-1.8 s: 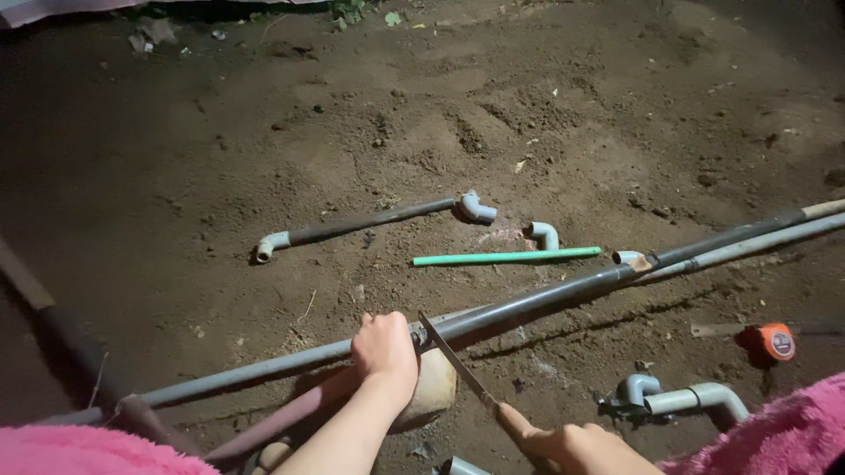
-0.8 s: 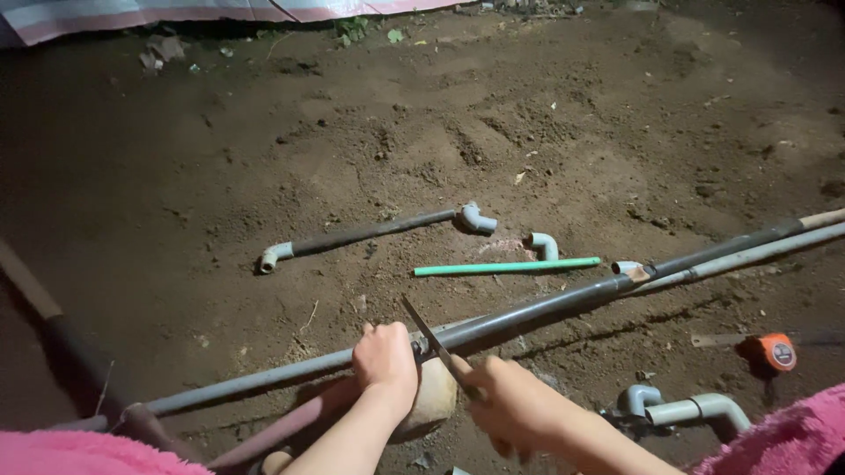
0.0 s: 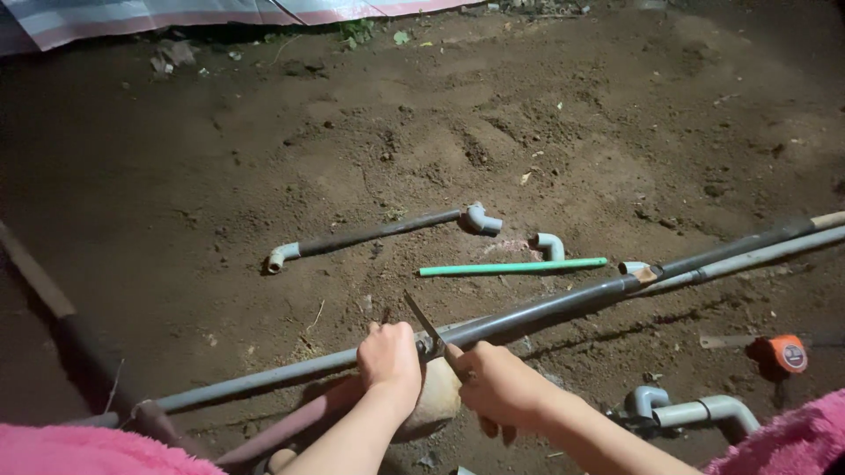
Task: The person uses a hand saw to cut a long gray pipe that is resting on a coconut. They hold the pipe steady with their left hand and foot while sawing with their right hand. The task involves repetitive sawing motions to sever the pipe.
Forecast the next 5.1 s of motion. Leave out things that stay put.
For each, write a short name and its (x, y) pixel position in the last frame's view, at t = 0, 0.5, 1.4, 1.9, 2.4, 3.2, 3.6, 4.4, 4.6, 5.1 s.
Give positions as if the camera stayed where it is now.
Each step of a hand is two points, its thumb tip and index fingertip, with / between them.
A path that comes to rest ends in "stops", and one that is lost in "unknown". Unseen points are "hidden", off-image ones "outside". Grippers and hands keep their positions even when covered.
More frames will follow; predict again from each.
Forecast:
small hand saw: (444, 347) (473, 381) (455, 364) (457, 374) (454, 374) (448, 359) (445, 351) (441, 348) (460, 371) (450, 359)
long dark gray pipe with reddish end: (511, 319) (510, 322) (515, 336) (514, 331) (510, 333) (509, 333) (512, 330) stops
left hand: (391, 342)/(402, 348) (393, 344)/(402, 348) (402, 356)/(410, 357) (402, 363)/(412, 363) (398, 362)/(405, 362) (400, 362)/(405, 361) (398, 357)/(404, 355) (392, 345)/(404, 352) stops
right hand: (476, 394)/(457, 397) (535, 441)/(481, 390) (487, 406)/(458, 404) (502, 444)/(495, 451) (474, 423)/(485, 427) unknown

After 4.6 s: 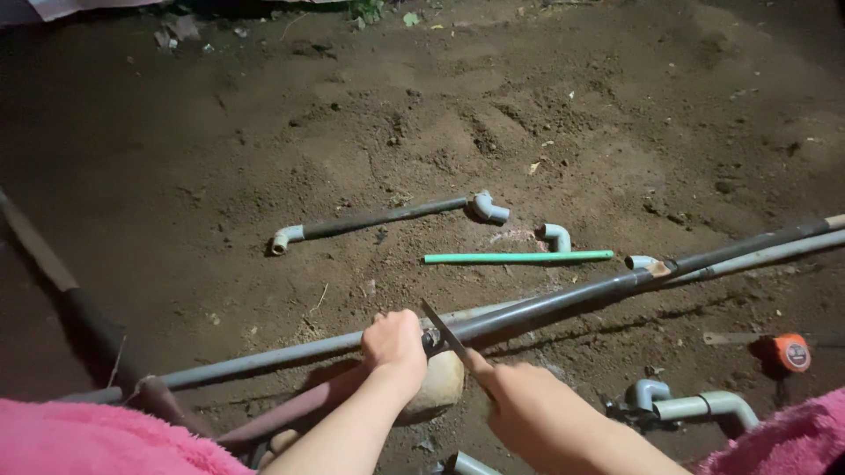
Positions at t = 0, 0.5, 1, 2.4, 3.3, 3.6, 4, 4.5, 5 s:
small hand saw: (466, 358) (457, 345) (492, 384) (447, 334) (446, 335) (447, 334) (444, 332) (479, 369) (446, 331)
left hand: (398, 332)/(406, 336) (397, 329)/(408, 334) (400, 332)/(408, 335) (422, 338)/(414, 350) (372, 354)/(386, 342) (411, 389)/(398, 318) (403, 310)/(363, 309) (394, 325)/(362, 299) (398, 328)/(365, 304)
right hand: (503, 403)/(464, 358) (494, 394)/(461, 367) (544, 454)/(493, 378) (474, 367)/(458, 352) (478, 372)/(453, 345) (476, 371)/(455, 340) (478, 374)/(454, 340) (521, 434)/(488, 371) (479, 371)/(456, 344)

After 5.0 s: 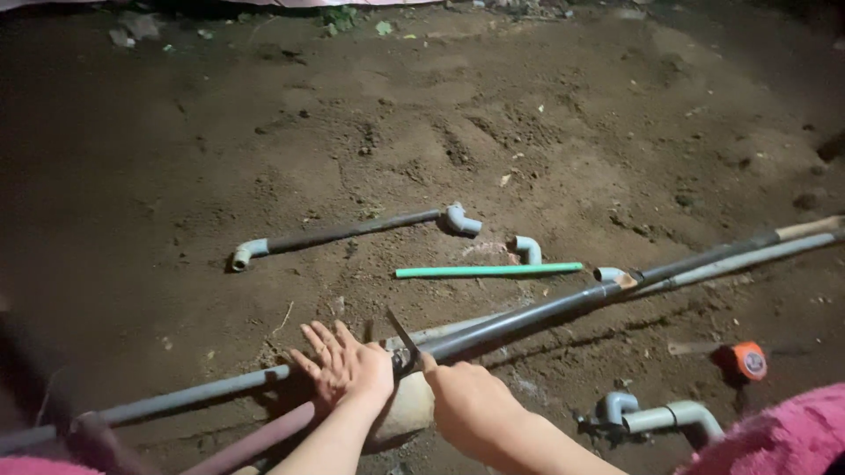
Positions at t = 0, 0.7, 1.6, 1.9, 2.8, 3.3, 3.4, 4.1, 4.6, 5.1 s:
small hand saw: (419, 355) (420, 358) (456, 406) (433, 379) (420, 359) (438, 386) (425, 364) (426, 364) (451, 407) (421, 363)
right hand: (452, 398)/(429, 367) (455, 407)/(431, 373) outside/(458, 404) (469, 444)/(440, 377) (449, 401)/(427, 379) (474, 454)/(444, 387) (460, 419)/(430, 368) (453, 413)/(433, 379) (499, 474)/(457, 401) (454, 411)/(430, 379)

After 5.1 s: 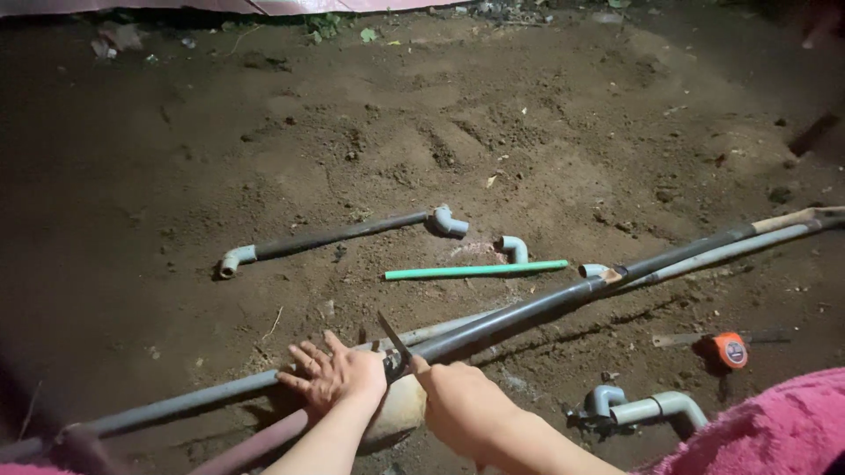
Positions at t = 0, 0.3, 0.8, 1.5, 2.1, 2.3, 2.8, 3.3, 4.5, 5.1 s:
small hand saw: (409, 358) (449, 408) (416, 365) (412, 362) (414, 366) (411, 361) (424, 378) (447, 402) (413, 370) (404, 358)
left hand: (356, 351)/(326, 334) (365, 352)/(328, 334) (367, 350)/(327, 335) (365, 353)/(328, 337) (358, 355)/(326, 336) (363, 352)/(323, 336) (355, 352)/(320, 339) (352, 349)/(316, 336) (333, 353)/(318, 341) (337, 352)/(318, 340)
right hand: (443, 403)/(420, 374) outside/(454, 409) (449, 412)/(423, 388) (445, 396)/(426, 395) (446, 418)/(419, 370) (430, 385)/(426, 392) (462, 428)/(429, 383) (490, 470)/(450, 398) (437, 407)/(424, 388) (436, 411)/(412, 357)

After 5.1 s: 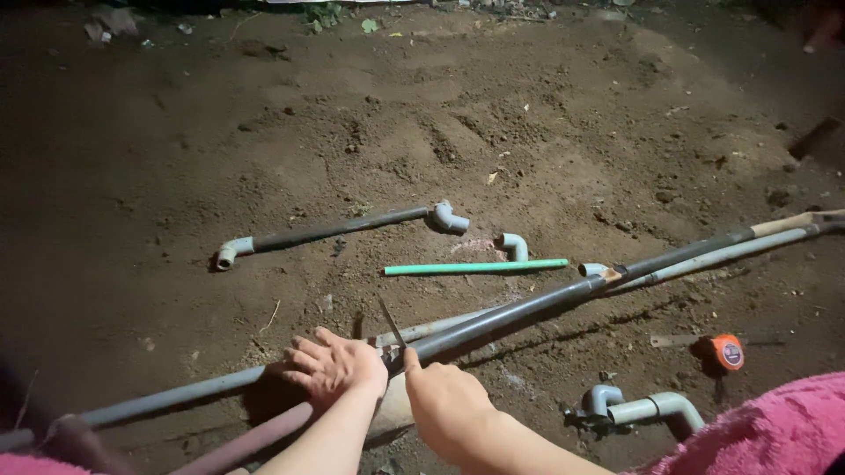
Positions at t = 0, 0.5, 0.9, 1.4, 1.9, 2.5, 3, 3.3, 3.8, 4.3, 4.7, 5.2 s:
small hand saw: (405, 350) (432, 384) (416, 362) (408, 355) (424, 383) (430, 395) (429, 393) (421, 382) (440, 400) (417, 375) (416, 376) (443, 410)
left hand: (336, 344)/(318, 331) (344, 344)/(320, 330) (337, 349)/(319, 334) (348, 346)/(321, 329) stops
right hand: (438, 404)/(413, 349) (479, 453)/(437, 385) (453, 413)/(425, 377) (439, 401)/(417, 356) (465, 443)/(433, 382) (476, 474)/(440, 397) (472, 466)/(437, 391) (457, 440)/(430, 380) (490, 469)/(448, 401) (458, 436)/(427, 377) (448, 432)/(422, 375) outside/(450, 412)

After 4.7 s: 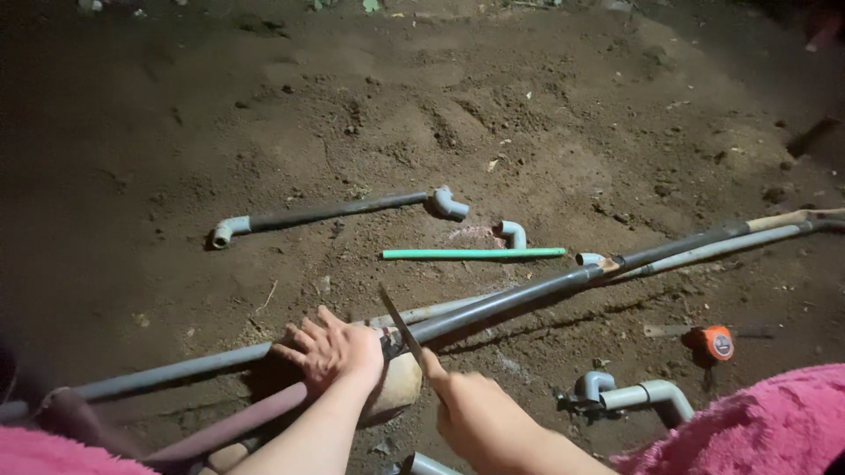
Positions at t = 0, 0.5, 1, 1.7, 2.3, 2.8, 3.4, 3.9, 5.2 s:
small hand saw: (419, 352) (445, 386) (425, 362) (429, 371) (419, 353) (416, 345) (412, 342) (433, 373) (449, 386)
right hand: (450, 407)/(425, 352) (478, 468)/(452, 389) (459, 429)/(431, 360) (465, 441)/(436, 371) (454, 412)/(424, 351) (447, 398)/(412, 349) (444, 394)/(412, 342) (479, 448)/(437, 373) (498, 460)/(454, 382)

